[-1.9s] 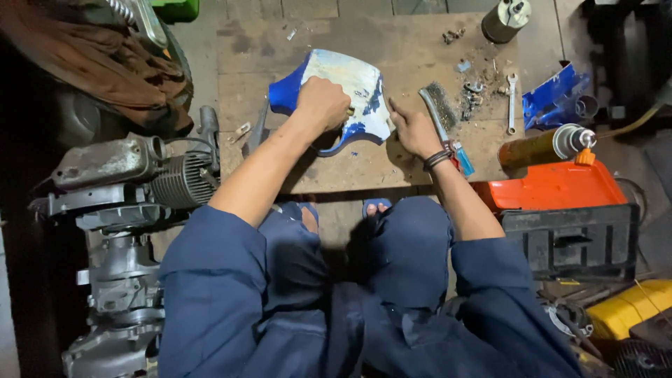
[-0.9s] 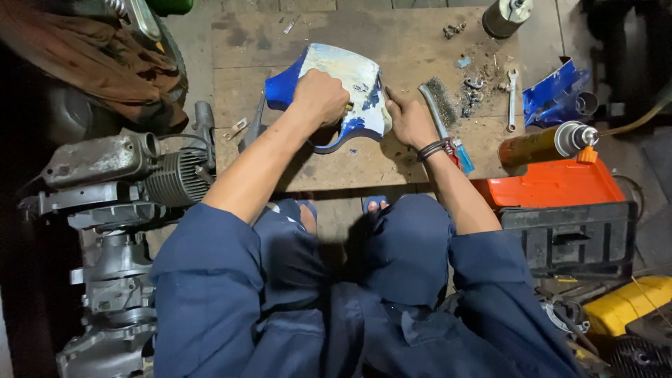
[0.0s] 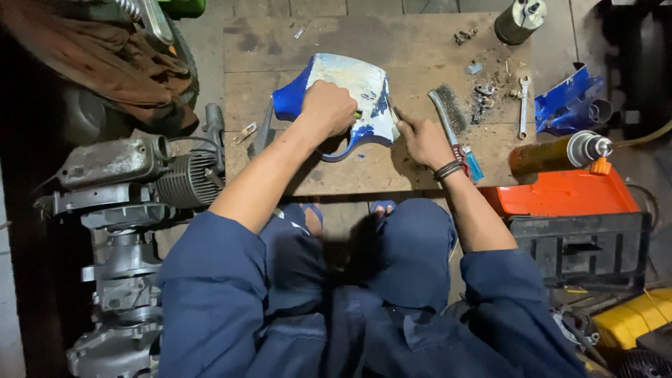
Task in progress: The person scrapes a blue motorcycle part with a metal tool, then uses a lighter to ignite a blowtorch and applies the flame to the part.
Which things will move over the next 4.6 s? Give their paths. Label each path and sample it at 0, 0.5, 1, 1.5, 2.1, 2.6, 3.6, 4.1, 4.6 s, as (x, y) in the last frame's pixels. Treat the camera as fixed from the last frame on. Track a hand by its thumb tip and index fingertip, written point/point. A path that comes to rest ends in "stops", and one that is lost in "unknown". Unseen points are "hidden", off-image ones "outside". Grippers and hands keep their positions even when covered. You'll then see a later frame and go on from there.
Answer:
flat metal scraping blade: (392, 107) (392, 105) (389, 115) (395, 104) (401, 116) (427, 135) (432, 149) stops
green-handled screwdriver: (357, 114) (357, 117) (358, 114) (359, 116) (359, 114) (349, 119) (444, 118) (462, 127) (448, 107)
blowtorch with yellow gas canister: (554, 154) (554, 154) (554, 154) (554, 154) (554, 154) (554, 154) (564, 129) (451, 129) (470, 130)
left hand: (351, 119)/(339, 113) (351, 119)/(342, 111) (352, 119)/(342, 110) (351, 118)/(342, 110) (351, 115)/(342, 109) (335, 115)/(323, 113) (433, 116)/(437, 101) (444, 106)/(459, 90) (460, 116)/(446, 81)
right hand: (396, 124)/(401, 130) (395, 117)/(397, 115) (395, 137)/(391, 121) (399, 126)/(393, 107) (401, 133)/(406, 122) (435, 153)/(437, 148) (534, 111)/(599, 91) (422, 138)/(462, 95) (442, 136)/(484, 99)

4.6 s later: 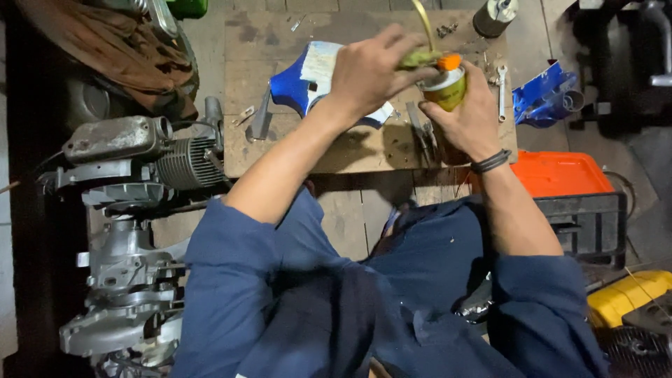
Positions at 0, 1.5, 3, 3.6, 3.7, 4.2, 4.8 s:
green-handled screwdriver: (422, 58) (365, 148) stops
blowtorch with yellow gas canister: (447, 94) (549, 107) (452, 107) (450, 108) (449, 107) (448, 105) (476, 137)
blue lighter: hidden hidden (332, 19) (341, 24) (345, 24) (309, 86) (280, 136)
left hand: (434, 70)/(422, 41) (470, 151)/(460, 135) (343, 13)/(346, 20) (332, 11)/(329, 38) (334, 13)/(342, 33) (336, 22)/(317, 30) (271, 142)/(269, 140)
right hand: (423, 101)/(458, 66) (526, 99)/(571, 84) (431, 121)/(457, 79) (430, 124)/(455, 81) (428, 123)/(453, 80) (428, 121)/(454, 80) (461, 150)/(474, 115)

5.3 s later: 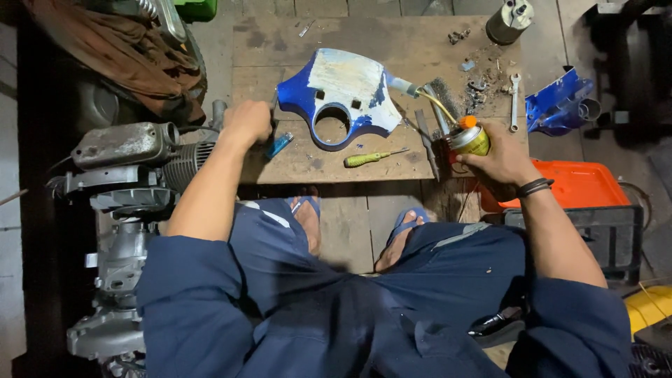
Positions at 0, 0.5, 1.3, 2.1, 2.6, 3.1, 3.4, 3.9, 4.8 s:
left hand: (270, 127)/(264, 126) (284, 131)/(280, 124) (285, 128)/(277, 117) (277, 125)/(271, 117) (280, 126)/(274, 121) stops
right hand: (456, 160)/(473, 123) (456, 157)/(473, 123) (461, 157)/(475, 124) (456, 148)/(474, 122) stops

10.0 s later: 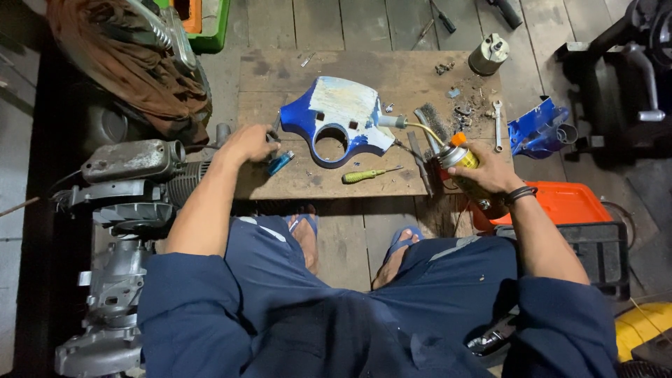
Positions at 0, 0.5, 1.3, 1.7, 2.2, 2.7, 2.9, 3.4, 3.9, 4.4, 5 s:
left hand: (277, 143)/(272, 138) (279, 144)/(275, 139) (277, 144)/(271, 138) (276, 144)/(270, 139) (281, 148)/(267, 147) (275, 150)/(266, 147) (274, 149)/(268, 146) (276, 148)/(267, 144) (274, 150)/(262, 148) stops
right hand: (449, 171)/(459, 147) (449, 171)/(459, 147) (450, 170)/(461, 146) (446, 166)/(460, 143) (442, 161)/(455, 139) (443, 158)/(457, 138) (442, 163)/(455, 141) (448, 171)/(459, 147) (448, 176)/(456, 149) stops

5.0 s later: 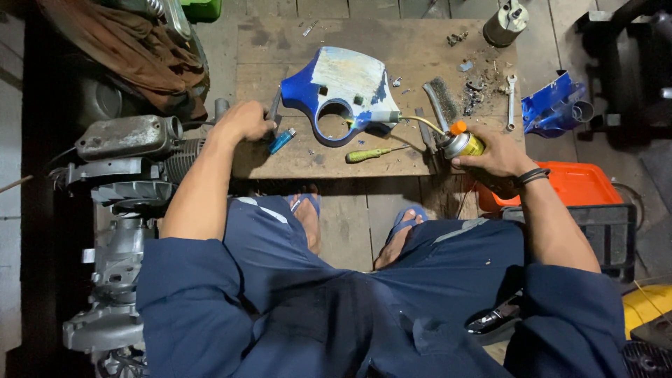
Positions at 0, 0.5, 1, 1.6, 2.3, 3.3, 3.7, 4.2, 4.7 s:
blowtorch with yellow gas canister: (470, 149) (470, 149) (470, 149) (471, 148) (471, 149) (475, 141) (475, 136) (474, 131) (471, 127)
right hand: (457, 161)/(460, 129) (455, 161)/(459, 130) (455, 161)/(460, 130) (454, 162)/(459, 132) (455, 162)/(461, 130) (459, 154)/(468, 124) (459, 148)/(471, 121) (455, 141)/(470, 116) (453, 135)/(469, 110)

